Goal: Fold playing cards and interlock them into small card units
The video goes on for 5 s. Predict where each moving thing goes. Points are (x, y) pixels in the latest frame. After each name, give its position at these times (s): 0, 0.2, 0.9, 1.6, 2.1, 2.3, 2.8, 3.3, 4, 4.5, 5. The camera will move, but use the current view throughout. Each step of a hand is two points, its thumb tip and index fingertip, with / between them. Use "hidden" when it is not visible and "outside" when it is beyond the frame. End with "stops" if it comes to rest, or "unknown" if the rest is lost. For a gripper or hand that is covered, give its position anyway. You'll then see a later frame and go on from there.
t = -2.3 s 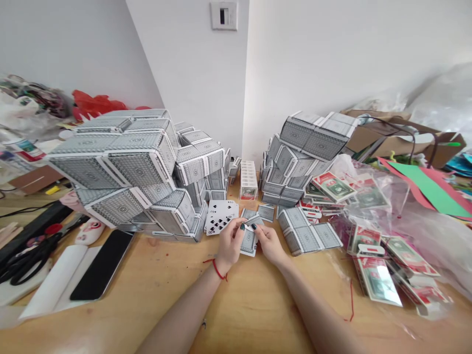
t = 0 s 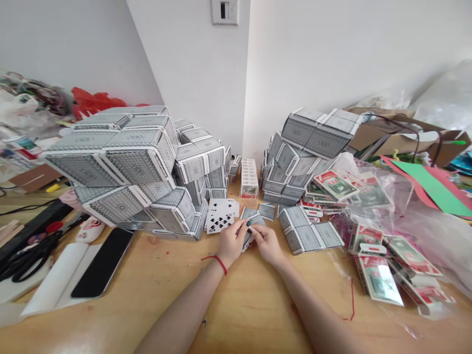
left hand: (246, 226)/(250, 224) (245, 225)/(243, 217) (237, 221)/(243, 216) (239, 220)/(243, 223) (241, 224)/(247, 221) (240, 225)/(246, 222) (238, 226)/(244, 224) (242, 223)/(243, 224) (243, 228)/(246, 231) (244, 225)/(249, 219) (246, 225)/(250, 220)
right hand: (249, 230)/(245, 235) (257, 223)/(253, 223) (251, 228)/(250, 231) (254, 224)/(254, 224) (254, 223)/(256, 224) (254, 224)/(254, 223) (253, 226)/(253, 223) (252, 228)/(254, 228) (251, 230)/(243, 237) (252, 226)/(244, 226) (251, 228)/(243, 225)

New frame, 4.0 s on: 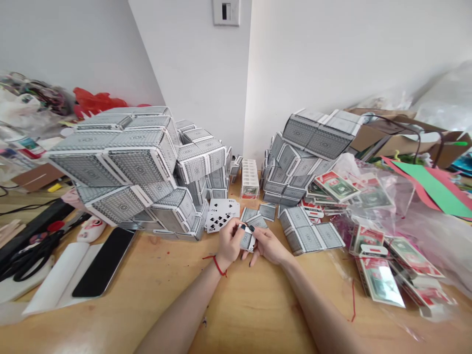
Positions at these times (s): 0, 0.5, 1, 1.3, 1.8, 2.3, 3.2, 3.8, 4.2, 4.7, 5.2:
folded playing card unit: (247, 239) (249, 234) (248, 234) (248, 238) (247, 238) (247, 239) (246, 237) (249, 238) (248, 234) (252, 223) (252, 230)
left hand: (244, 228)/(246, 231) (245, 225)/(250, 219) (247, 225)/(251, 220) (247, 227)/(252, 223) (245, 226)/(250, 224) (245, 226)/(249, 226) (243, 223)/(246, 225) (243, 223)/(244, 234) (240, 221)/(242, 233) (246, 225)/(245, 217) (246, 227)/(252, 215)
right hand: (252, 230)/(244, 237) (253, 227)/(244, 226) (252, 229)/(244, 225) (250, 230)/(245, 235) (250, 231)/(244, 235) (249, 234)/(242, 237) (248, 230)/(241, 234) (251, 231)/(246, 237) (246, 235)/(247, 234) (253, 227)/(254, 228) (254, 229)/(254, 230)

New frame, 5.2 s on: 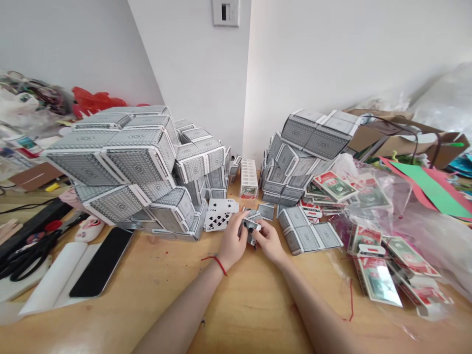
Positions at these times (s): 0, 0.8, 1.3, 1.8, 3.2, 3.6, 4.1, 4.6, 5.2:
left hand: (244, 227)/(251, 215) (242, 225)/(249, 217) (240, 224)/(246, 216) (233, 221)/(234, 213) (250, 237)/(250, 231) (252, 235)/(254, 218) (253, 236)/(251, 213) (252, 237)/(250, 213) (248, 235)/(250, 214)
right hand: (252, 229)/(253, 230) (254, 230)/(249, 225) (255, 227)/(249, 222) (261, 223)/(257, 219) (257, 224)/(254, 216) (257, 223)/(254, 215) (256, 224)/(253, 217) (255, 225)/(254, 216) (253, 226)/(253, 217)

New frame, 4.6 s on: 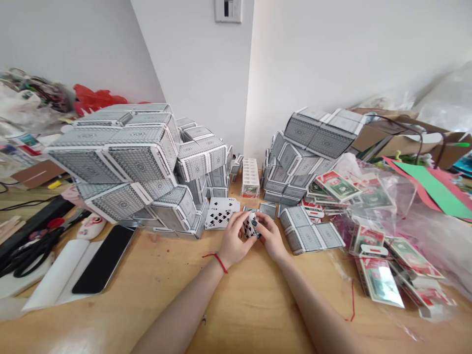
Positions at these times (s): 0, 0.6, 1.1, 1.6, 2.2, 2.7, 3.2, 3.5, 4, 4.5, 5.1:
left hand: (254, 237)/(251, 212) (249, 234)/(252, 213) (250, 236)/(252, 215) (250, 239)/(256, 218) (245, 225)/(244, 209) (250, 230)/(257, 222) (253, 233)/(253, 212) (255, 237)/(255, 216) (256, 239)/(256, 217) (248, 232)/(251, 213) (247, 233)/(252, 214)
right hand: (257, 224)/(255, 215) (254, 226)/(254, 216) (252, 228)/(255, 216) (252, 229)/(254, 217) (252, 232)/(261, 210) (253, 234)/(258, 214) (256, 229)/(262, 210) (261, 225)/(261, 212) (263, 222)/(258, 210) (259, 222)/(256, 230) (259, 222)/(257, 233)

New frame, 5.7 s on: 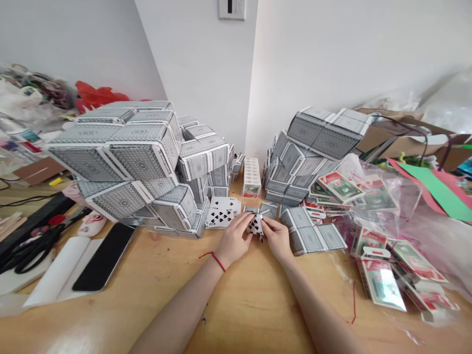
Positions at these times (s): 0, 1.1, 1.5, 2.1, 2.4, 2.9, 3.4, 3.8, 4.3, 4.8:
folded playing card unit: (256, 224) (255, 224) (255, 226) (250, 231) (250, 231) (265, 216) (261, 221) (259, 223) (256, 226) hidden
spades playing card: (221, 216) (221, 216) (221, 216) (221, 216) (221, 216) (221, 216) (220, 217) (220, 218) (224, 220) (242, 225)
left hand: (248, 233)/(256, 216) (249, 235)/(258, 217) (258, 237)/(251, 213) (249, 226)/(246, 225) (242, 225)/(245, 222) (239, 223)/(241, 215) (238, 219)/(236, 207) (233, 222)/(236, 210) (233, 224)/(242, 212) (242, 231)/(257, 222)
right hand: (261, 222)/(256, 221) (258, 227)/(256, 227) (260, 224)/(259, 221) (255, 226)/(256, 233) (255, 228)/(253, 229) (265, 219)/(273, 207) (265, 222)/(262, 218) (264, 222)/(260, 219) (262, 223)/(258, 220) (260, 224)/(254, 228)

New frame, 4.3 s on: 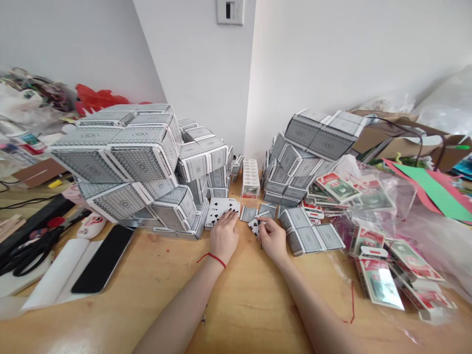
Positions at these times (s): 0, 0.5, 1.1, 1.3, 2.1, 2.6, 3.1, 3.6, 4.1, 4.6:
spades playing card: (223, 220) (241, 225) (257, 225) (260, 222) (258, 224) (257, 225) (257, 224) (253, 221) (257, 229) (254, 225)
spades playing card: hidden hidden (219, 218) (219, 217) (221, 217) (222, 218) (225, 219) (253, 236) (249, 229) (249, 225)
left hand: (233, 224)/(241, 213) (241, 231)/(256, 223) (243, 235)/(252, 215) (238, 224)/(237, 208) (230, 226)/(231, 213) (234, 226)/(237, 216) (235, 226)/(244, 212) (258, 249)/(269, 251) (246, 239)/(254, 249) (243, 226)/(244, 215)

